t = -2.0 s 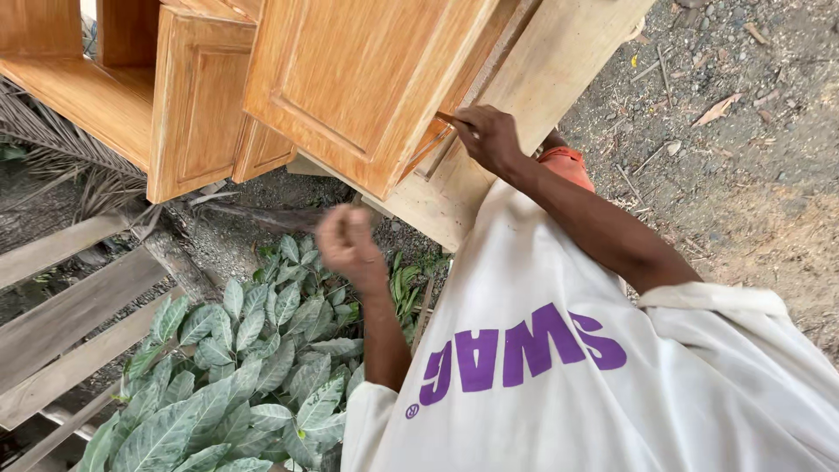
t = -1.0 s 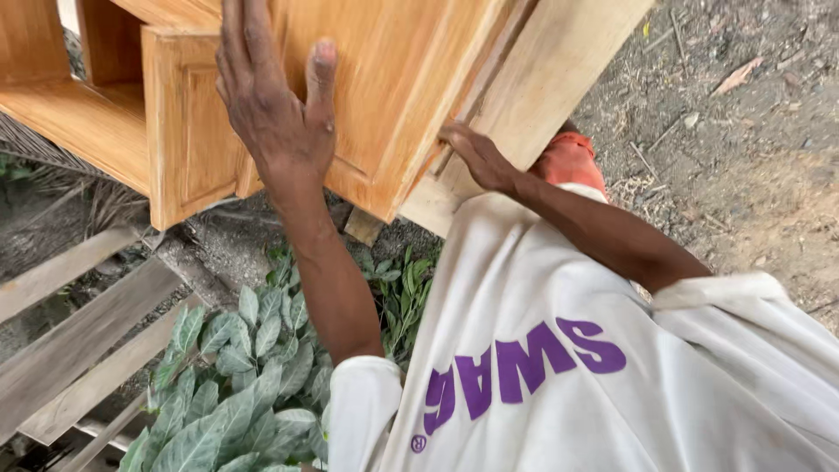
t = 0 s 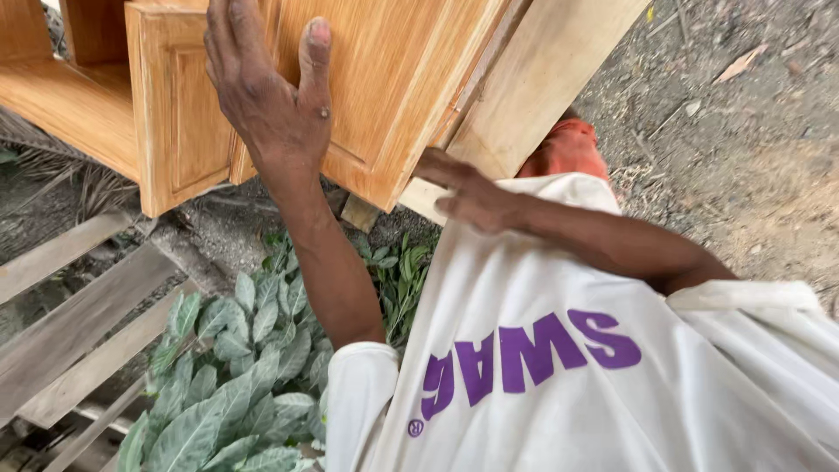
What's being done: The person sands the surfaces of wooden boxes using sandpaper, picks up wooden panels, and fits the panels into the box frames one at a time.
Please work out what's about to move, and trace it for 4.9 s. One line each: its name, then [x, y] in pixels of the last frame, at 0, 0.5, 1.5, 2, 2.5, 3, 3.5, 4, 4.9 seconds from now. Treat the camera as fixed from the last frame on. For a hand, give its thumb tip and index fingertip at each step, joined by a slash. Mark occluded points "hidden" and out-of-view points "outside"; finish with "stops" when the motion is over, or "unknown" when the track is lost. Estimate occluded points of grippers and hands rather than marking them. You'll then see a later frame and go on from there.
folded brown sandpaper: [426, 163] [431, 145] [450, 121] [458, 111] hidden hidden hidden hidden hidden
left hand: [323, 38]/outside [313, 30]/outside [307, 29]/outside [298, 23]/outside [289, 16]/outside [288, 25]/outside [296, 23]/outside [292, 13]/outside [304, 17]/outside
right hand: [445, 182]/[425, 164] [429, 189]/[408, 147] [410, 101]/[401, 84] [399, 97]/[391, 89] [366, 131]/[358, 113] [390, 177]/[371, 176] [390, 179]/[372, 167] [401, 143]/[387, 142] [391, 117]/[386, 108]

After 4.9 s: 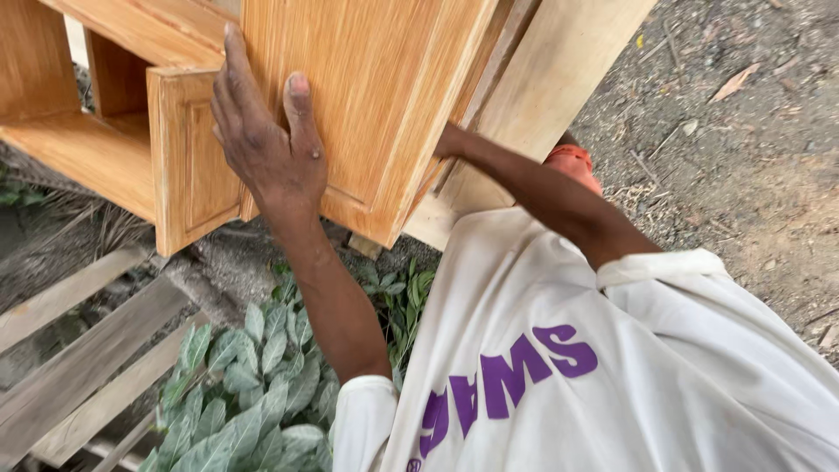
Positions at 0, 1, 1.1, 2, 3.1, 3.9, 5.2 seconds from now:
left hand: [296, 73]/[230, 31] [296, 80]/[221, 34] [296, 77]/[219, 31] [286, 72]/[211, 25] [298, 68]/[219, 19] [294, 60]/[216, 20] [277, 111]/[199, 80]
right hand: [393, 140]/[388, 131] [438, 139]/[428, 132] [416, 145]/[407, 132] [391, 179]/[373, 161] [382, 169]/[381, 169] [404, 151]/[397, 144] [429, 183]/[404, 159]

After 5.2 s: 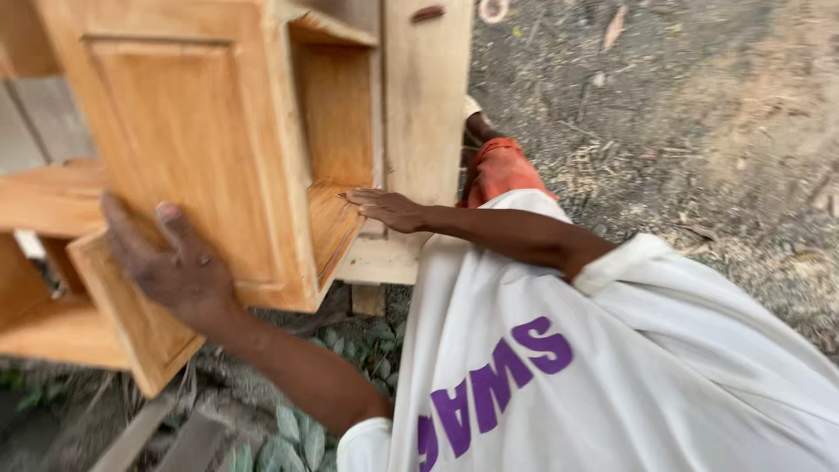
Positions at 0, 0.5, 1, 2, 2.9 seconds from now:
left hand: [164, 196]/[102, 189] [147, 167]/[86, 148] [149, 174]/[92, 152] [166, 168]/[107, 150] [161, 166]/[102, 153]
right hand: [359, 214]/[335, 200] [361, 258]/[330, 230] [327, 157]/[321, 149] [343, 262]/[309, 244] [368, 246]/[349, 220]

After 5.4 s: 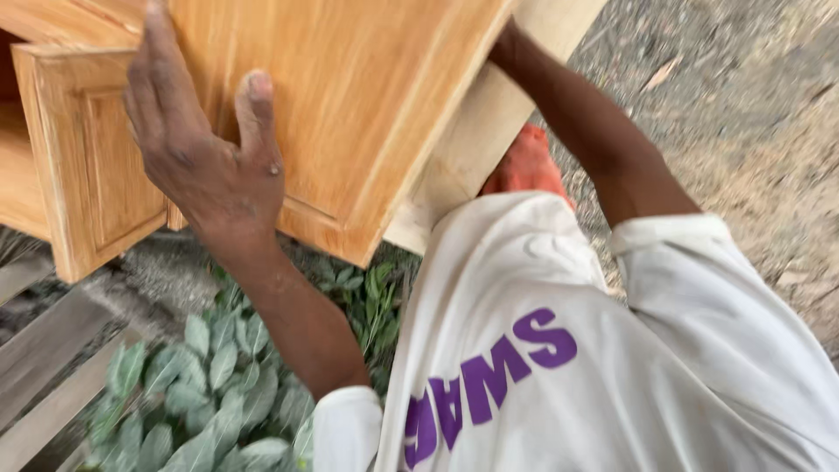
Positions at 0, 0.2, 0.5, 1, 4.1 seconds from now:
left hand: [254, 92]/[154, 29] [242, 90]/[136, 27] [240, 85]/[136, 32] [249, 81]/[141, 33] [252, 80]/[181, 52]
right hand: [445, 29]/[439, 21] outside [434, 18]/[431, 14] [452, 36]/[450, 24] unknown

